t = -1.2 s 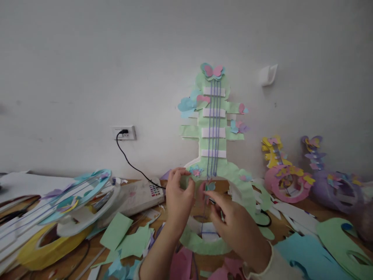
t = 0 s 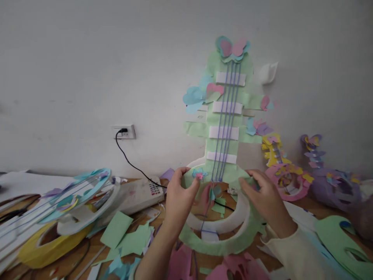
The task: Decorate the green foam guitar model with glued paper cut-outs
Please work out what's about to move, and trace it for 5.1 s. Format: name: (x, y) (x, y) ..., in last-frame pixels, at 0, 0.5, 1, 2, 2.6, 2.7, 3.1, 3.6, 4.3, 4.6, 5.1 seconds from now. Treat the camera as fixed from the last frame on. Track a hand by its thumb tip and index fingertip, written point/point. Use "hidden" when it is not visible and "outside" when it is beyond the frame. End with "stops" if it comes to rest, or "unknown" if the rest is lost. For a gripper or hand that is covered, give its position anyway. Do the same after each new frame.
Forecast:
left hand: (198, 175)/(194, 174) (198, 176)/(193, 175) (198, 176)/(194, 175) (191, 179)/(193, 173) (199, 175)/(195, 174) (198, 175)/(195, 174) (198, 175)/(194, 174) (198, 175)/(194, 174) (193, 178)/(194, 172) stops

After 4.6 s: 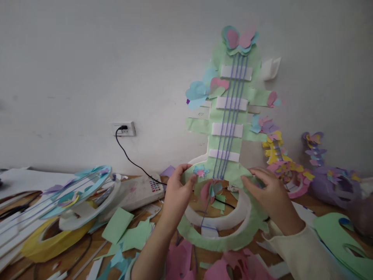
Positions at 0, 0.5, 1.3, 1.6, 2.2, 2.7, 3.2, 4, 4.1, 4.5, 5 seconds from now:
left hand: (194, 175)/(194, 170) (195, 175)/(195, 170) (198, 175)/(195, 171) (199, 174)/(195, 172) (197, 175)/(195, 173) (197, 175)/(195, 173) (200, 173)/(195, 173) (203, 177)/(196, 173) (201, 176)/(196, 173) (200, 172)/(196, 176) (196, 171)/(197, 177)

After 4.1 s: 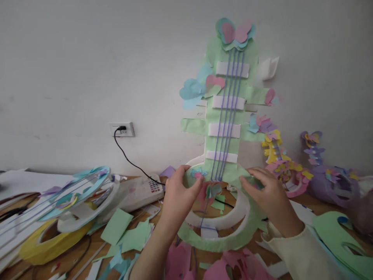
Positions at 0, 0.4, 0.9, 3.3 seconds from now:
left hand: (200, 176)/(195, 173) (199, 172)/(195, 176) (195, 171)/(196, 178) outside

